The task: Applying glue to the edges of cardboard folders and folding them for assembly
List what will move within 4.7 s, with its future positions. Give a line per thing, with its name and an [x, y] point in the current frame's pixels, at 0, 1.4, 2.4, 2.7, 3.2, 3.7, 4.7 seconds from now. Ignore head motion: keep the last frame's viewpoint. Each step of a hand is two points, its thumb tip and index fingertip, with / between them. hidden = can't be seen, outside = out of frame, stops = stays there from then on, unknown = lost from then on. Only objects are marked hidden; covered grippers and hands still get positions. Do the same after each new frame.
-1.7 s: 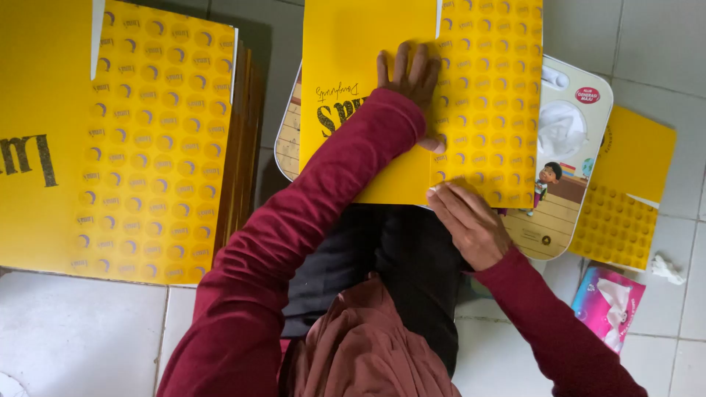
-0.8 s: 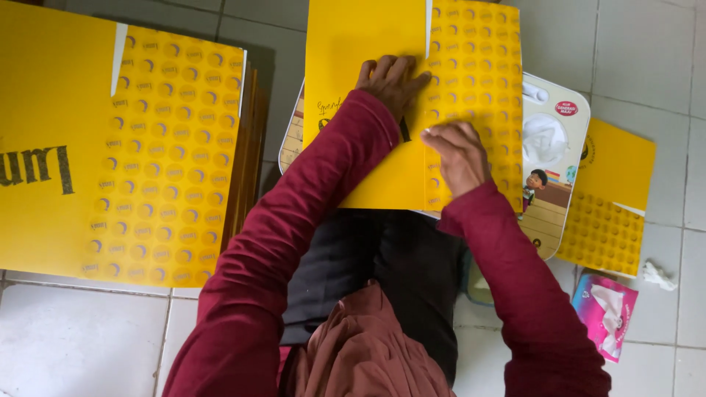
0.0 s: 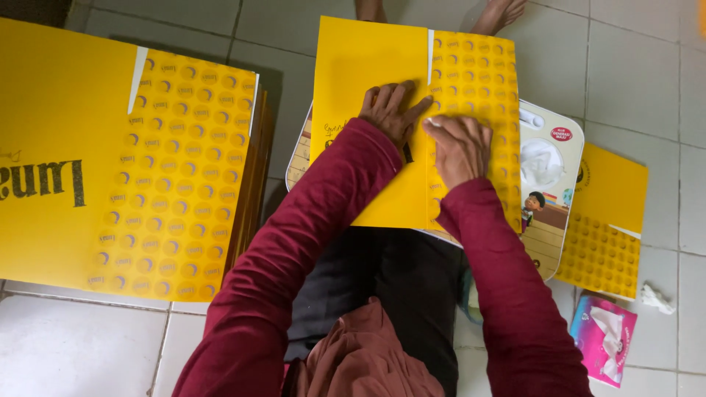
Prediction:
small white tissue wad: [428, 121] [427, 208] [427, 165] [430, 155] [431, 162] [428, 192] [430, 76]
left hand: [411, 122]/[427, 100] [414, 125]/[429, 98] [416, 124]/[428, 99] [414, 124]/[429, 97] [414, 124]/[428, 98] [410, 122]/[429, 97] [414, 118]/[418, 83]
right hand: [440, 134]/[426, 129] [435, 223]/[424, 214] [448, 182]/[425, 172] [442, 173]/[427, 159] [452, 183]/[428, 168] [441, 208]/[428, 197] [440, 101]/[425, 84]

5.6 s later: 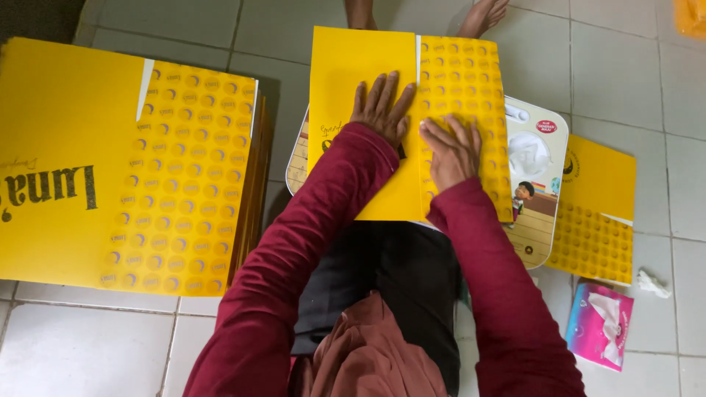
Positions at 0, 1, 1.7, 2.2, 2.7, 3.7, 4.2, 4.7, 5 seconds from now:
small white tissue wad: [422, 125] [422, 215] [430, 193] [429, 197] [428, 201] [415, 152] stops
left hand: [403, 120]/[412, 87] [405, 123]/[419, 97] [420, 197]/[420, 156] [420, 204]/[420, 156] [412, 205]/[419, 175] [413, 218]/[421, 206] [412, 220]/[420, 211] [422, 229]/[430, 217] [418, 231]/[410, 220]
right hand: [434, 146]/[423, 129] [436, 231]/[418, 220] [434, 215]/[426, 199] [436, 219]/[424, 210] [438, 224]/[425, 215] [426, 164]/[413, 161] [429, 158]/[412, 156] [423, 167]/[410, 151] [423, 165]/[411, 154]

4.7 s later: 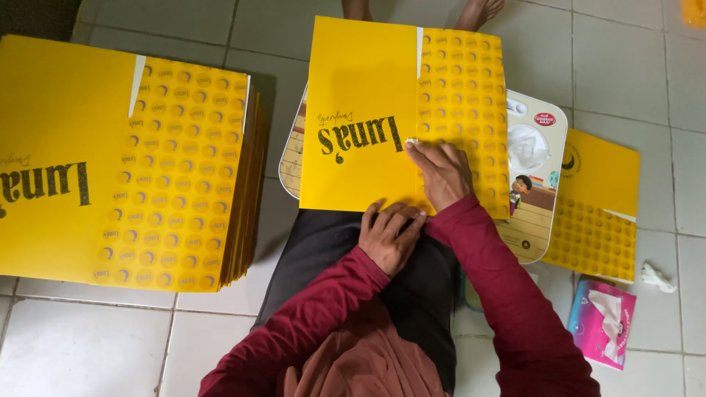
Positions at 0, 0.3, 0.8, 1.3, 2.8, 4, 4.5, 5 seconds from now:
small white tissue wad: [410, 142] [411, 146] [411, 194] [411, 135] [411, 105] [410, 91] [410, 75] [415, 154]
left hand: [418, 226]/[427, 214] [416, 228]/[408, 217] [422, 199]/[418, 202] [420, 205]/[416, 205] [418, 201]/[416, 200] [419, 202]/[416, 203] [421, 202]/[416, 203] [425, 199]/[420, 200]
right hand: [422, 163]/[407, 147] [421, 161]/[409, 150] [426, 209]/[408, 200] [423, 161]/[410, 142] [429, 133]/[410, 111] [423, 120]/[409, 96] [424, 102]/[409, 79] [429, 179]/[416, 158]

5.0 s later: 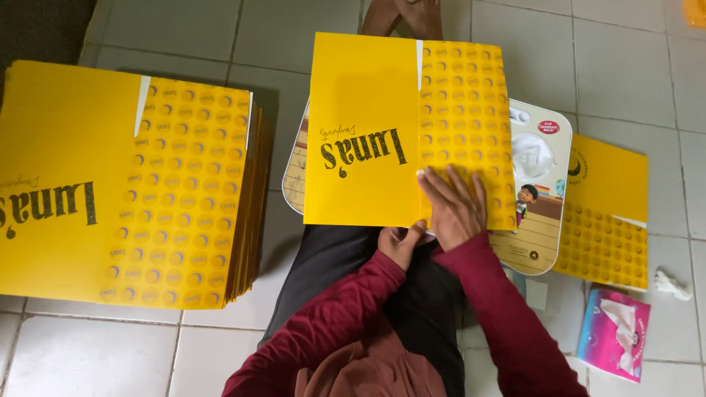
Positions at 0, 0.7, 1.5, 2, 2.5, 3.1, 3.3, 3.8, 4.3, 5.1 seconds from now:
yellow Luna's cardboard folder: [408, 132] [412, 140] [391, 177] [204, 144] [156, 183] [150, 180] [145, 178] [136, 184] [117, 186] [117, 186]
small white tissue wad: [420, 173] [419, 190] [461, 293] [337, 270] [253, 242] [246, 247] [248, 244] [251, 256] hidden hidden
left hand: [432, 218]/[426, 218] [420, 216]/[415, 211] [376, 256]/[376, 246] [98, 329]/[77, 298] [100, 278]/[28, 300] [94, 273]/[27, 295] [93, 272]/[25, 295] [82, 280]/[12, 306] [295, 275]/[278, 236] [538, 267]/[554, 261]
right hand: [436, 197]/[421, 177] [434, 208]/[420, 193] [465, 292]/[462, 282] [294, 267]/[301, 228] [216, 240]/[248, 203] [219, 236]/[247, 194] [221, 234]/[246, 191] [224, 249]/[247, 203] [462, 304]/[453, 292] [542, 277]/[550, 245]

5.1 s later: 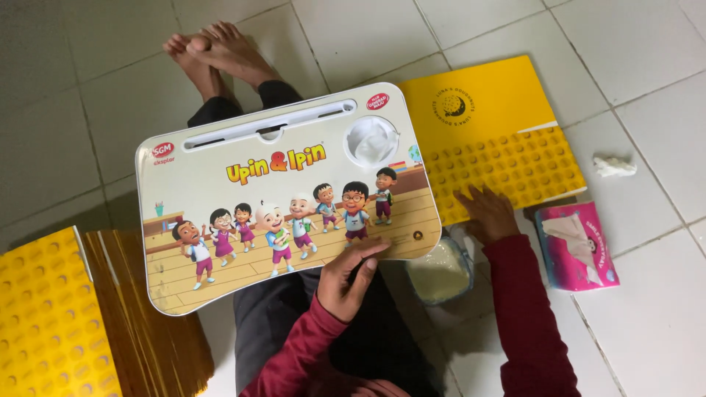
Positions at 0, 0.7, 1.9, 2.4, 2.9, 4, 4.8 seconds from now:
yellow Luna's cardboard folder: [485, 138] [519, 135] [312, 177] [308, 177] [286, 179] [277, 185] [283, 191]
thin glue applicator stick: [479, 282] [479, 282] [479, 282] [479, 282] hidden [474, 256] [433, 267]
left hand: [372, 260]/[387, 244] [469, 223]/[481, 166] [254, 326]/[265, 317] [263, 324]/[268, 326] [263, 285]/[288, 276] [269, 287]/[291, 275] [272, 285]/[292, 275]
right hand: [466, 226]/[456, 193] [531, 201]/[518, 178] [325, 285]/[305, 293] [346, 281]/[350, 296] [410, 284]/[405, 275] [488, 263]/[484, 260] [430, 266]/[432, 269]

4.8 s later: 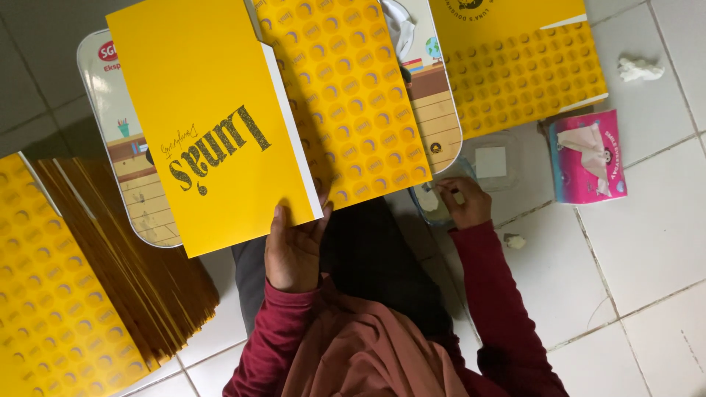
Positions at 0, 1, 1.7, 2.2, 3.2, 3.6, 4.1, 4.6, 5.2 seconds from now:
yellow Luna's cardboard folder: [270, 108] [269, 107] [263, 110] [245, 106] [212, 110] [214, 107] [208, 110] [246, 104] [243, 111]
thin glue applicator stick: [443, 185] [443, 184] [470, 189] [325, 176] [297, 193] [264, 115] [291, 194] [258, 101] [267, 136]
left hand: [276, 205]/[297, 195] [275, 204]/[297, 191] [268, 206]/[292, 193] [283, 203]/[295, 196] [257, 200]/[266, 201] [259, 197]/[267, 199] [256, 200]/[265, 201] [286, 206]/[292, 184] [285, 211]/[292, 187]
right hand: [441, 184]/[442, 187] [451, 179]/[455, 188] [487, 173]/[490, 175] [332, 168]/[342, 161] [297, 188]/[294, 190] [274, 99]/[272, 102] [294, 189]/[288, 189] [265, 84]/[273, 93] [270, 130]/[275, 129]

